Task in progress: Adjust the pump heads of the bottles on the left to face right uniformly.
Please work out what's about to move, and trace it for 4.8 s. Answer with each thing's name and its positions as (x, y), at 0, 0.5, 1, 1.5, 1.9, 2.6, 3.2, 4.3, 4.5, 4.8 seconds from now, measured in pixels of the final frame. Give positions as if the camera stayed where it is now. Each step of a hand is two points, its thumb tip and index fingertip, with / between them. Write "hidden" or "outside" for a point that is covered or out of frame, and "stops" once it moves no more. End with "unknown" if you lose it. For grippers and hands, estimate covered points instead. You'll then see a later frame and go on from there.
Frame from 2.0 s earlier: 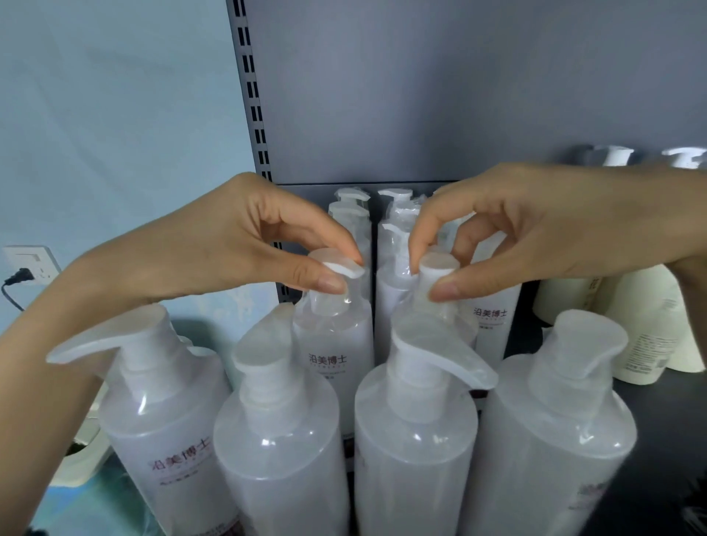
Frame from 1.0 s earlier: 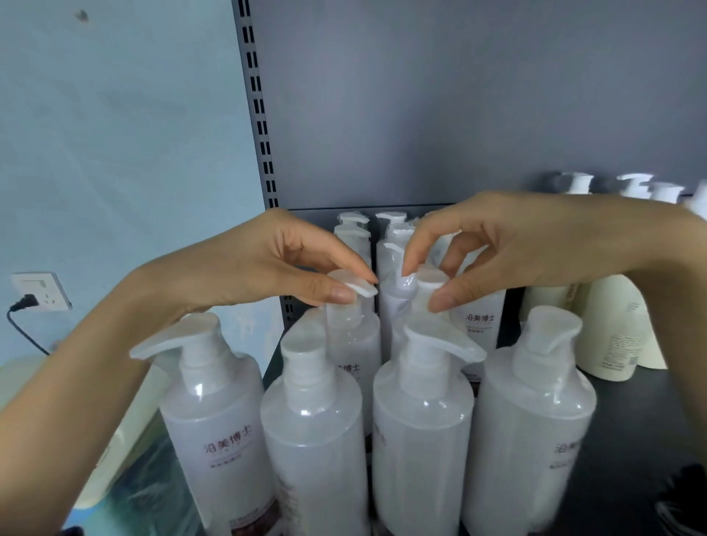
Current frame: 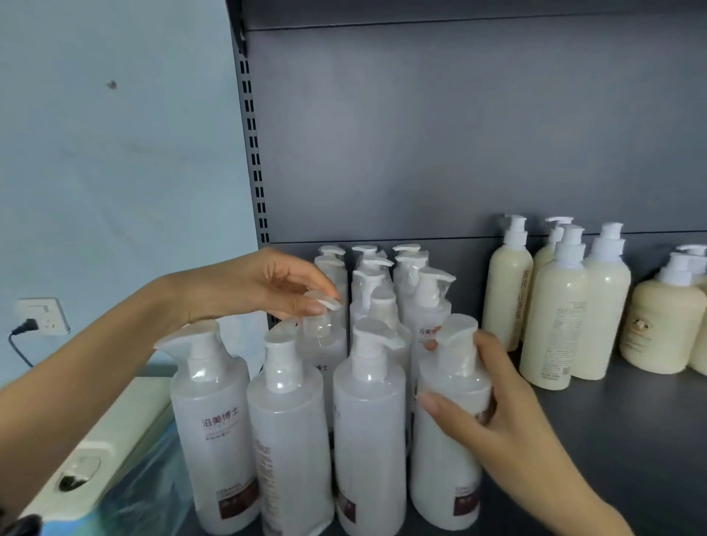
translucent white pump bottle: (451, 431) (459, 421) (458, 391) (457, 387) (464, 392) (463, 393) (471, 397) (452, 395) stops
left hand: (325, 314)/(341, 304) (322, 314)/(342, 305) (320, 314)/(342, 304) (320, 319)/(341, 309) (323, 319)/(342, 310) (321, 319)/(341, 312) (324, 319)/(345, 310) (323, 320)/(344, 307) (336, 325)/(346, 308) (324, 320)/(343, 307)
right hand: (423, 410)/(432, 347) (454, 437)/(468, 337) (434, 436)/(475, 359) (422, 437)/(464, 380) (431, 434)/(481, 366) (437, 437)/(479, 374) (443, 442)/(484, 356) (426, 432)/(459, 373) (419, 420)/(459, 371) (419, 414)/(463, 350)

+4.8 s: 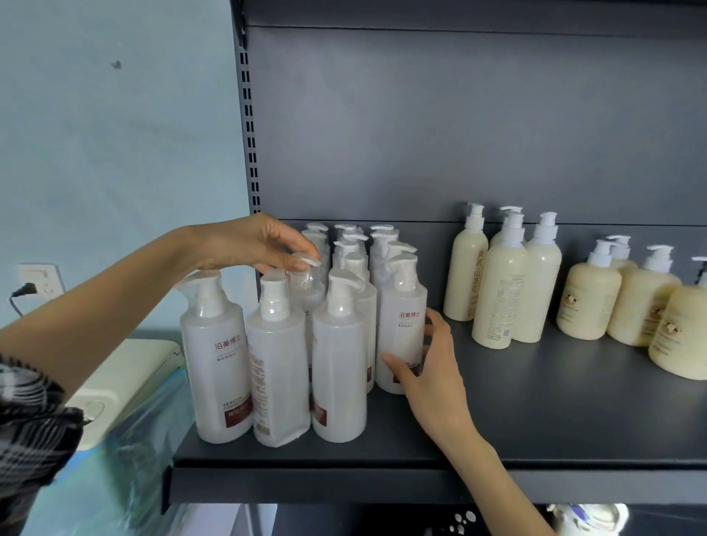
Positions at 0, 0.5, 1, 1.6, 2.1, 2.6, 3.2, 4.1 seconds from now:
translucent white pump bottle: (217, 365) (217, 365) (218, 365) (237, 358) (256, 351) (270, 353) (284, 353) (284, 351)
translucent white pump bottle: (278, 367) (278, 367) (278, 367) (278, 367) (278, 367) (278, 367) (324, 364) (332, 366)
translucent white pump bottle: (339, 365) (339, 365) (341, 362) (357, 364) (385, 361) (420, 359) (412, 363) (412, 363)
translucent white pump bottle: (401, 328) (367, 325) stops
left hand: (307, 273)/(323, 266) (243, 225)/(263, 215) (208, 345)/(165, 283) (245, 390)/(197, 325) (271, 386)/(218, 326) (283, 382)/(235, 325) (281, 390)/(253, 341) (280, 387)/(252, 339)
right hand: (381, 355)/(419, 307) (405, 336)/(433, 300) (311, 352)/(348, 301) (334, 385)/(376, 328) (361, 387)/(407, 339) (411, 386)/(443, 335) (303, 389)/(356, 331) (298, 381)/(362, 336)

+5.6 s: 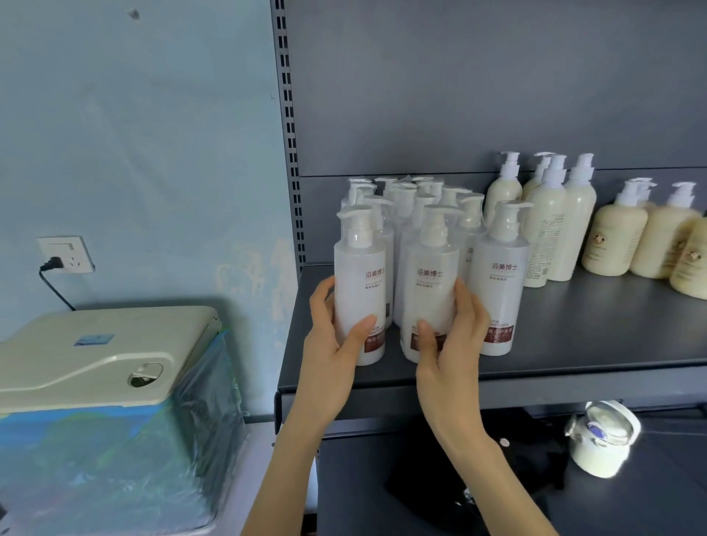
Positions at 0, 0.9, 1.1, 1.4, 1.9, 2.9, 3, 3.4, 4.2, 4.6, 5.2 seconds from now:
translucent white pump bottle: (360, 292) (381, 294) (381, 293) (382, 292) (381, 289) (387, 293) (390, 292) (393, 291) (399, 292) (397, 289) (386, 288)
translucent white pump bottle: (497, 285) (494, 286) (492, 287) (482, 287) (487, 283) (482, 289) (482, 289) (482, 289) (483, 285) (480, 285) (488, 284)
translucent white pump bottle: (468, 238) (468, 238) (468, 238) (468, 238) (468, 238) (468, 238) (468, 238) (488, 233) (461, 221) stops
left hand: (372, 316)/(343, 274) (399, 335)/(362, 273) (400, 336)/(362, 275) (400, 334)/(364, 274) (413, 337)/(346, 270) (392, 302)/(375, 269) (392, 304)/(380, 270) (397, 304)/(390, 272) (469, 342)/(374, 259) (468, 339)/(372, 255) (448, 341)/(379, 264)
right hand: (416, 320)/(452, 278) (476, 308)/(515, 277) (482, 315)/(508, 284) (482, 316)/(496, 281) (429, 321)/(515, 266) (506, 194)/(488, 184) (480, 197)/(461, 185) (463, 208)/(440, 199) (460, 324)/(496, 243) (455, 320)/(483, 247) (447, 339)/(490, 255)

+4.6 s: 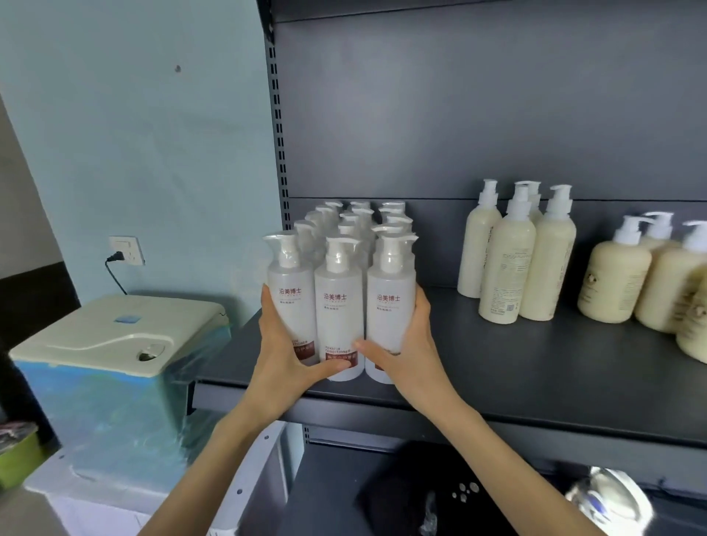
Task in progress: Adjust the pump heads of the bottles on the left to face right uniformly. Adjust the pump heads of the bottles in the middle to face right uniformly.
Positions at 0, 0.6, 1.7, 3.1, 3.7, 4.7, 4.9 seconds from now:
tall cream pump bottle: (506, 263) (506, 263) (506, 263) (506, 263) (506, 264) (476, 258) (476, 259)
left hand: (355, 362)/(280, 274) (331, 360)/(287, 283) (238, 367)/(227, 298) (542, 294)/(509, 234) (544, 239)/(503, 218) (503, 253)/(476, 236) (502, 252)/(475, 235)
right hand: (354, 343)/(400, 276) (330, 359)/(396, 285) (501, 413)/(545, 343) (624, 307)/(620, 263) (535, 258)/(580, 216) (542, 266)/(592, 222) (543, 264)/(596, 219)

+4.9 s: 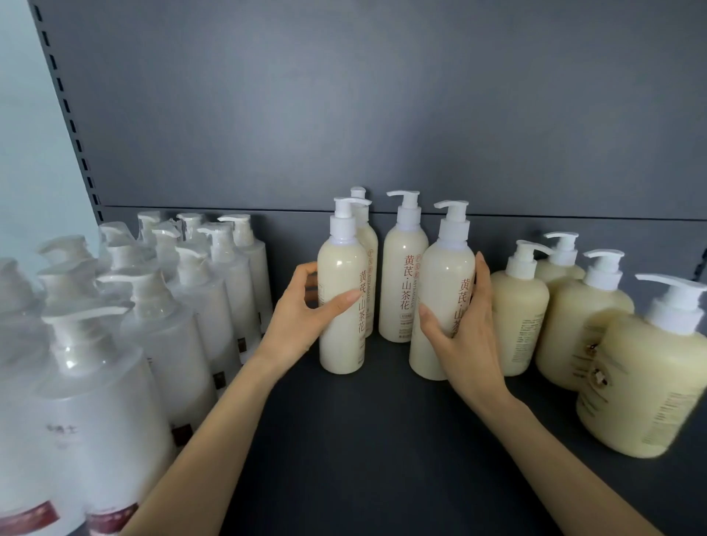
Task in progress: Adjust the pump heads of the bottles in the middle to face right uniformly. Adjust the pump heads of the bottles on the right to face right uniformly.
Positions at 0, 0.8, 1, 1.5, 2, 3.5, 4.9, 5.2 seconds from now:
tall cream pump bottle: (342, 295) (362, 298) stops
tall cream pump bottle: (443, 300) (413, 300) (414, 300) (406, 295) stops
short yellowish pump bottle: (644, 380) (644, 380) (644, 380) (644, 380) (644, 380) (644, 380) (644, 380) (628, 379)
left hand: (356, 294)/(336, 265) (368, 301)/(351, 261) (369, 307)/(348, 263) (380, 323)/(356, 266) (366, 327)/(343, 273) (368, 334)/(333, 254) (645, 382)/(591, 302) (687, 364)/(636, 312)
right hand: (418, 306)/(477, 250) (404, 334)/(445, 256) (399, 336)/(435, 265) (395, 327)/(418, 268) (386, 344)/(418, 279) (394, 338)/(437, 274) (701, 393)/(702, 326) (688, 402)/(665, 334)

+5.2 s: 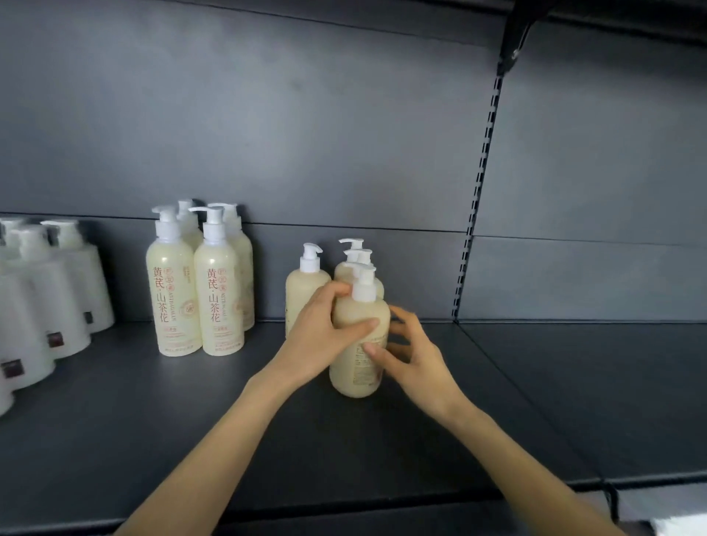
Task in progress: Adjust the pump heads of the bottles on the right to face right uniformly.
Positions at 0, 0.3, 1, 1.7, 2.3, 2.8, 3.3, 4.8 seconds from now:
short yellowish pump bottle: (359, 340) (343, 341) (300, 330) (301, 329) (302, 328) (302, 329) (282, 332) (270, 335)
short yellowish pump bottle: (370, 285) (370, 285) (367, 313) (399, 307) (399, 307) (399, 307) (399, 307) (356, 312)
short yellowish pump bottle: (347, 272) (347, 272) (347, 272) (347, 272) (350, 290) (346, 289) (337, 281) (337, 281)
left hand: (375, 322)/(359, 291) (361, 334)/(348, 290) (321, 324)/(297, 280) (319, 324)/(293, 281) (321, 323)/(296, 279) (320, 323)/(294, 280) (305, 327)/(284, 283) (287, 328)/(262, 285)
right hand: (368, 347)/(377, 306) (397, 291)/(386, 291) (354, 304)/(370, 271) (410, 246)/(420, 225) (354, 243)/(356, 238) (350, 240)/(354, 238) (326, 215)/(324, 219) (347, 334)/(371, 294)

